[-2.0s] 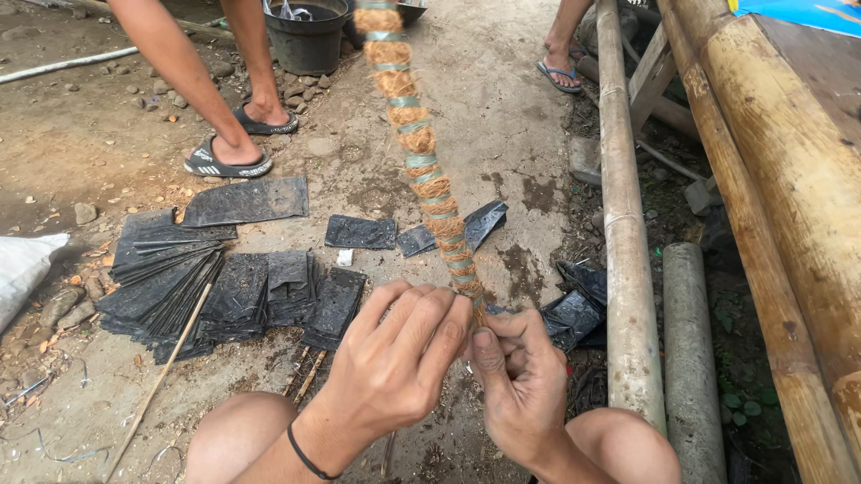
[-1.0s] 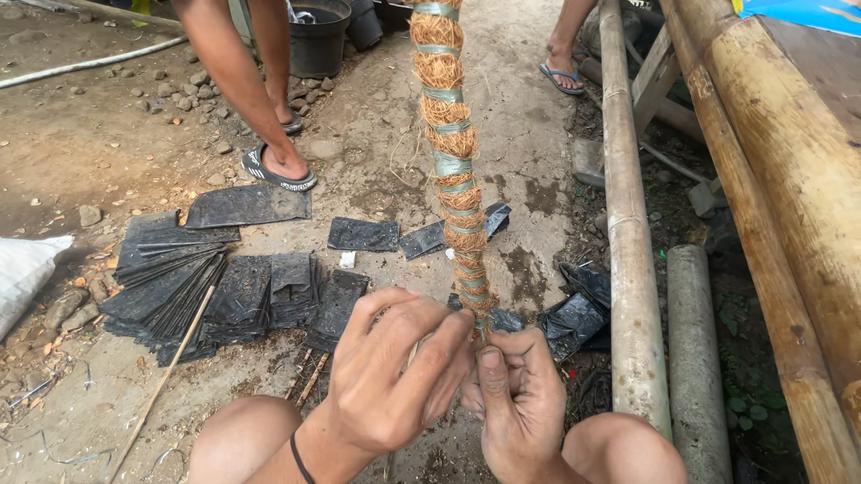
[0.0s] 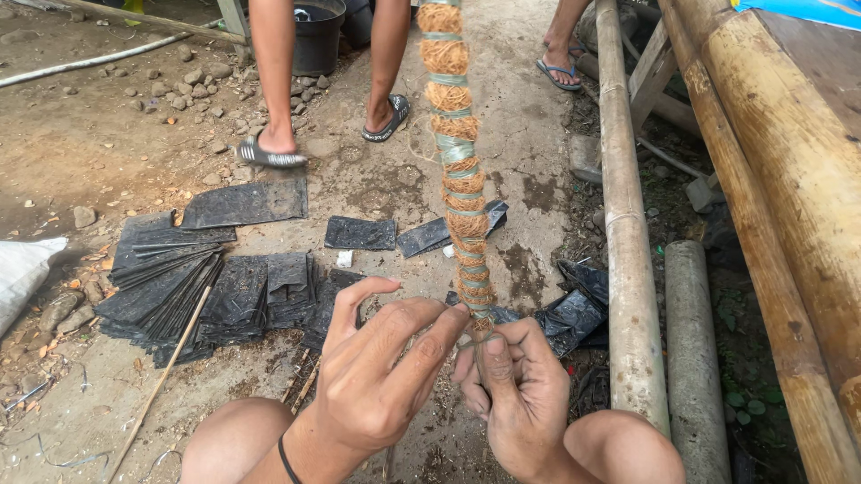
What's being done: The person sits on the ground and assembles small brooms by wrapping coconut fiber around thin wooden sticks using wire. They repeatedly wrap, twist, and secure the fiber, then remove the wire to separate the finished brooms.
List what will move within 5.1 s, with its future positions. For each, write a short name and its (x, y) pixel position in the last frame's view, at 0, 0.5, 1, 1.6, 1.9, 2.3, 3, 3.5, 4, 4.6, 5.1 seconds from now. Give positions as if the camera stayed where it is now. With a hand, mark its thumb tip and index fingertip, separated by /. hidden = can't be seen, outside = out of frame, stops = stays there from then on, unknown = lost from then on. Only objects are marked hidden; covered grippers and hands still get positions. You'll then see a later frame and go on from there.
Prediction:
stick wrapped in coconut fiber: (460, 164) (451, 160) (471, 155) (428, 159) (437, 156) (464, 151) (438, 155) (459, 148) (442, 153) (406, 158) (418, 153)
short green binding strip: (471, 255) (467, 248) (478, 241) (455, 239) (462, 237) (477, 233) (464, 236) (475, 234) (463, 240) (443, 239) (447, 237)
long green binding strip: (448, 81) (437, 89) (462, 83) (403, 77) (413, 72) (453, 87) (421, 94) (448, 82) (425, 86) (374, 72) (389, 61)
left hand: (455, 340)/(460, 309) (453, 329)/(459, 297) (466, 313)/(465, 284) (443, 314)/(457, 277) (467, 301)/(462, 279) (466, 295)/(469, 269) (466, 302)/(461, 275) (467, 295)/(463, 272) (463, 313)/(458, 279) (448, 315)/(447, 276) (461, 301)/(445, 271)
right hand: (497, 342)/(482, 350) (489, 337)/(483, 337) (494, 326)/(485, 334) (480, 317)/(483, 326) (483, 318)/(487, 324) (493, 311)/(486, 319) (485, 317)/(490, 318) (491, 318)/(489, 313) (481, 323)/(484, 319) (472, 322)/(483, 317) (479, 317)/(480, 319)

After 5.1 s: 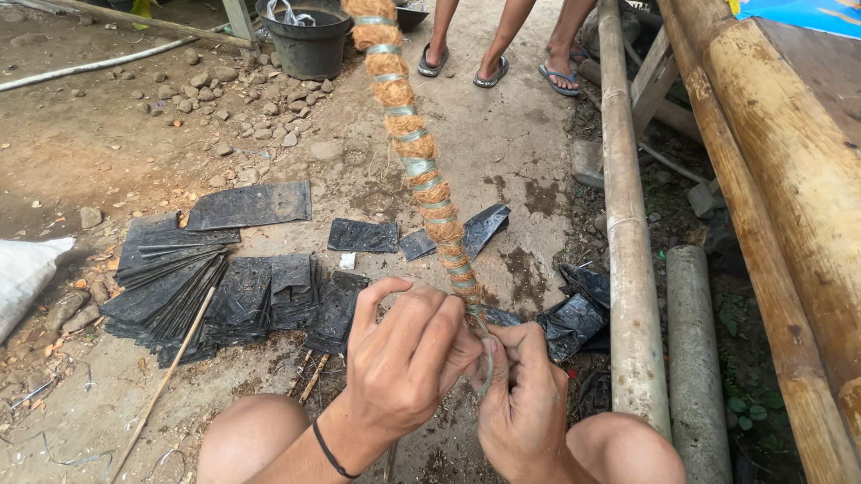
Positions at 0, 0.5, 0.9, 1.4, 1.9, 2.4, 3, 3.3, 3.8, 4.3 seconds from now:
stick wrapped in coconut fiber: (421, 171) (439, 167) (457, 159) (445, 163) (444, 166) (442, 164) (474, 157) (440, 157) (510, 129) (450, 147)
short green binding strip: (455, 258) (463, 258) (474, 261) (468, 260) (468, 265) (468, 266) (482, 272) (462, 271) (422, 270) (404, 277)
long green binding strip: (390, 78) (421, 101) (444, 90) (430, 98) (427, 100) (426, 101) (467, 92) (426, 89) (510, 64) (428, 80)
left hand: (472, 327)/(456, 299) (462, 325)/(456, 308) (444, 315)/(430, 299) (454, 318)/(436, 293) (460, 327)/(454, 309) (466, 332)/(457, 304) (451, 319)/(447, 314) (419, 302)/(418, 307) (309, 244)/(299, 260) (273, 253)/(266, 254)
right hand: (489, 338)/(489, 339) (487, 342)/(482, 347) (497, 337)/(482, 347) (472, 353)/(481, 337) (473, 353)/(482, 338) (475, 351)/(483, 337) (489, 339)/(472, 332) (482, 352)/(476, 339) (509, 314)/(494, 305) (509, 309)/(501, 304)

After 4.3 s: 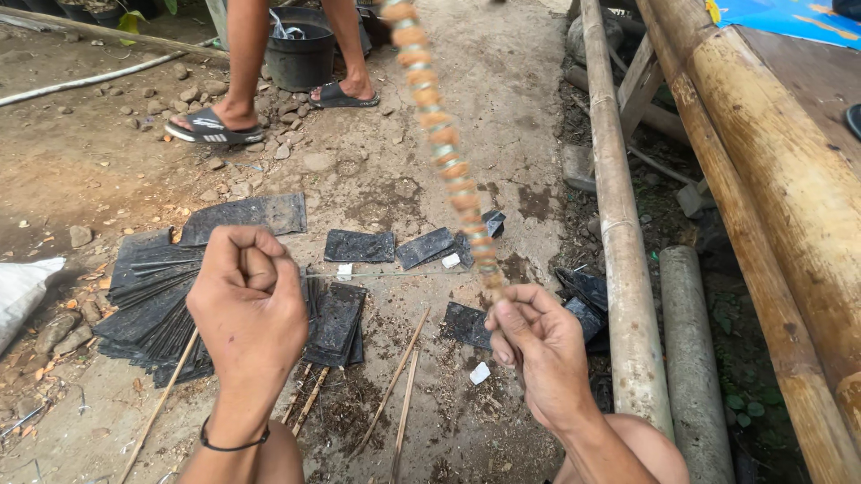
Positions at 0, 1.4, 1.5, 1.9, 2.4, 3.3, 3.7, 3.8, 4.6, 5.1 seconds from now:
stick wrapped in coconut fiber: (445, 151) (366, 243) (359, 255) (313, 265) (219, 241) (206, 230) (202, 245) (182, 234) (324, 69) (366, 107)
short green binding strip: (404, 274) (388, 253) (379, 254) (340, 258) (284, 264) (268, 256) (258, 264) (272, 253) (377, 167) (415, 202)
long green binding strip: (424, 87) hidden hidden hidden hidden hidden hidden hidden (291, 19) (333, 49)
left hand: (278, 252)/(271, 253) outside outside outside (559, 467)/(562, 450) (590, 412)/(583, 398) (630, 412)/(615, 394) (630, 402)/(615, 382) (403, 197)/(394, 205) (412, 213)/(408, 231)
right hand: (505, 305)/(496, 301) (417, 276)/(425, 271) (403, 278)/(410, 272) (358, 292)/(365, 285) (353, 303)/(367, 289) (325, 293)/(339, 284) (309, 293)/(321, 282) (307, 291)/(320, 277) (401, 227)/(408, 218) (442, 239)/(436, 233)

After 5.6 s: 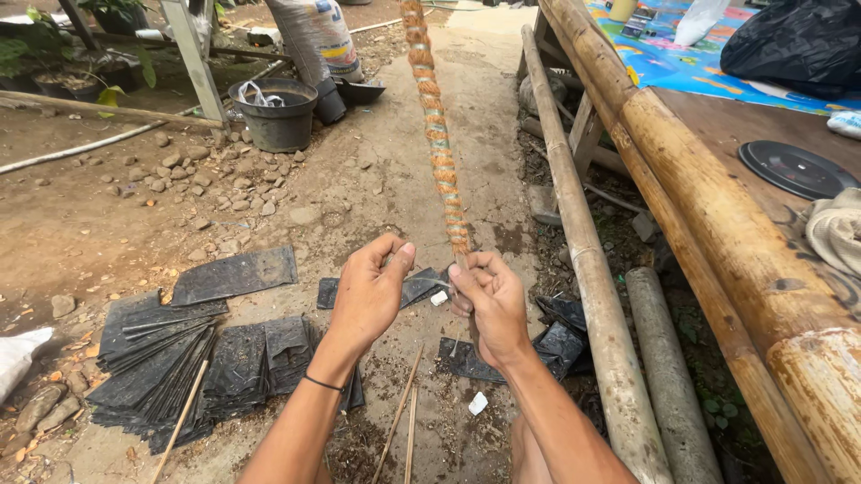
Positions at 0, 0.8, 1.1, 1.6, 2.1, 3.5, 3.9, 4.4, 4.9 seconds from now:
stick wrapped in coconut fiber: (437, 134) (410, 141) (427, 145) (438, 146) (454, 140) (341, 230) (338, 222) (355, 195) (329, 169)
short green binding strip: (433, 278) (391, 261) (386, 235) (373, 224) (356, 216) (380, 287) (370, 271) (371, 253) (328, 239)
long green binding strip: (428, 83) (396, 93) (419, 102) (431, 106) (449, 107) (320, 217) (317, 209) (332, 172) (298, 139)
left hand: (410, 247)/(407, 265) (357, 240)/(360, 261) (333, 234)/(340, 255) (293, 225)/(302, 247) (239, 220)/(252, 239) (379, 274)/(366, 253) (391, 281)/(367, 270) (366, 263)/(368, 262) (316, 235)/(321, 235)
right hand: (456, 270)/(462, 266) (449, 273)/(435, 278) (444, 273)/(448, 268) (457, 263)/(453, 267) (474, 254)/(463, 261) (434, 293)/(445, 293) (434, 294)/(442, 299) (434, 284)/(433, 288) (423, 278)/(413, 286)

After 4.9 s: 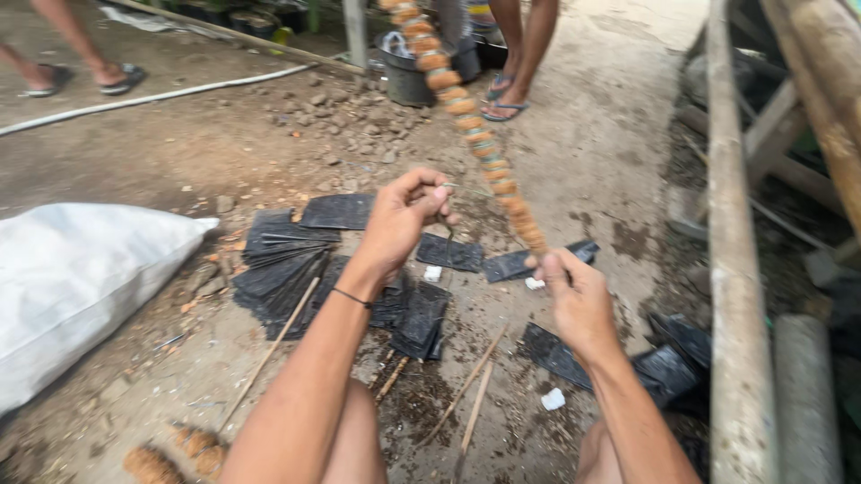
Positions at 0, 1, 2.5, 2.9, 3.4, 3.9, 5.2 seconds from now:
stick wrapped in coconut fiber: (471, 124) (520, 92) (605, 81) (600, 123) (637, 197) (573, 203) (409, 144)
short green binding strip: (455, 195) (436, 154) hidden (360, 236) (478, 292) hidden hidden
long green binding strip: (448, 87) (512, 40) (599, 12) (589, 85) hidden hidden (390, 123)
left hand: (444, 189)/(449, 190) (368, 164)/(371, 161) (237, 217)/(249, 223) (364, 207)/(352, 210) (472, 240)/(473, 242) (469, 258)/(473, 223) (458, 175)/(450, 157)
right hand: (541, 257)/(528, 263) (567, 238)/(540, 255) (617, 256)/(594, 264) (613, 262)/(611, 263) (620, 252)/(614, 254) (570, 244)/(562, 251) (509, 283)/(521, 268)

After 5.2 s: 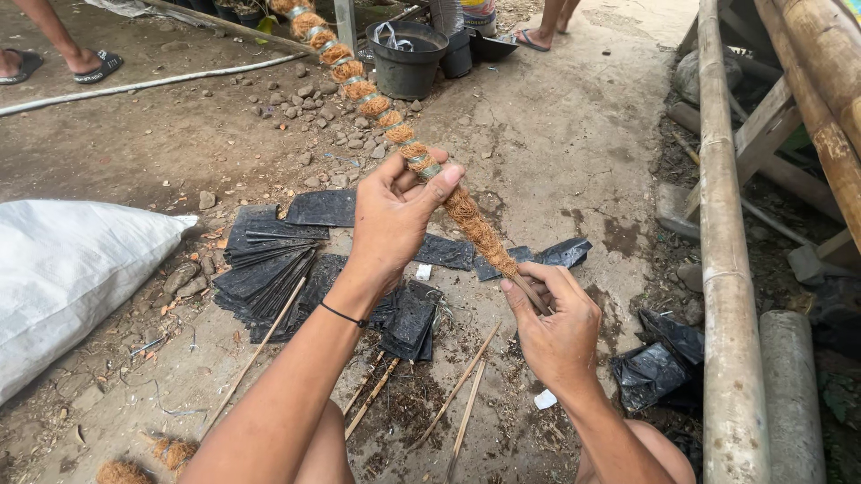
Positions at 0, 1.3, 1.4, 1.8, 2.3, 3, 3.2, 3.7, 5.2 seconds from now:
stick wrapped in coconut fiber: (404, 141) (469, 127) (464, 121) (484, 121) (437, 162) (396, 301) (407, 314) (442, 328) (508, 235)
long green binding strip: (383, 118) (448, 148) (440, 146) (437, 137) (417, 148) (428, 182) (412, 234) (434, 240) (402, 192)
left hand: (454, 173)/(445, 155) (419, 160)/(433, 160) (411, 156)/(426, 154) (402, 153)/(418, 151) (411, 155)/(426, 156) (423, 183)/(439, 185) (418, 174)/(435, 175) (427, 216)/(448, 227) (426, 204)/(422, 197)
right hand: (505, 284)/(517, 269) (505, 293)/(516, 277) (508, 283)/(512, 278) (512, 280)/(517, 278) (493, 291)/(501, 291) (474, 403)/(489, 385) (473, 413)/(484, 388) (530, 422)/(525, 392) (587, 293)/(606, 272)

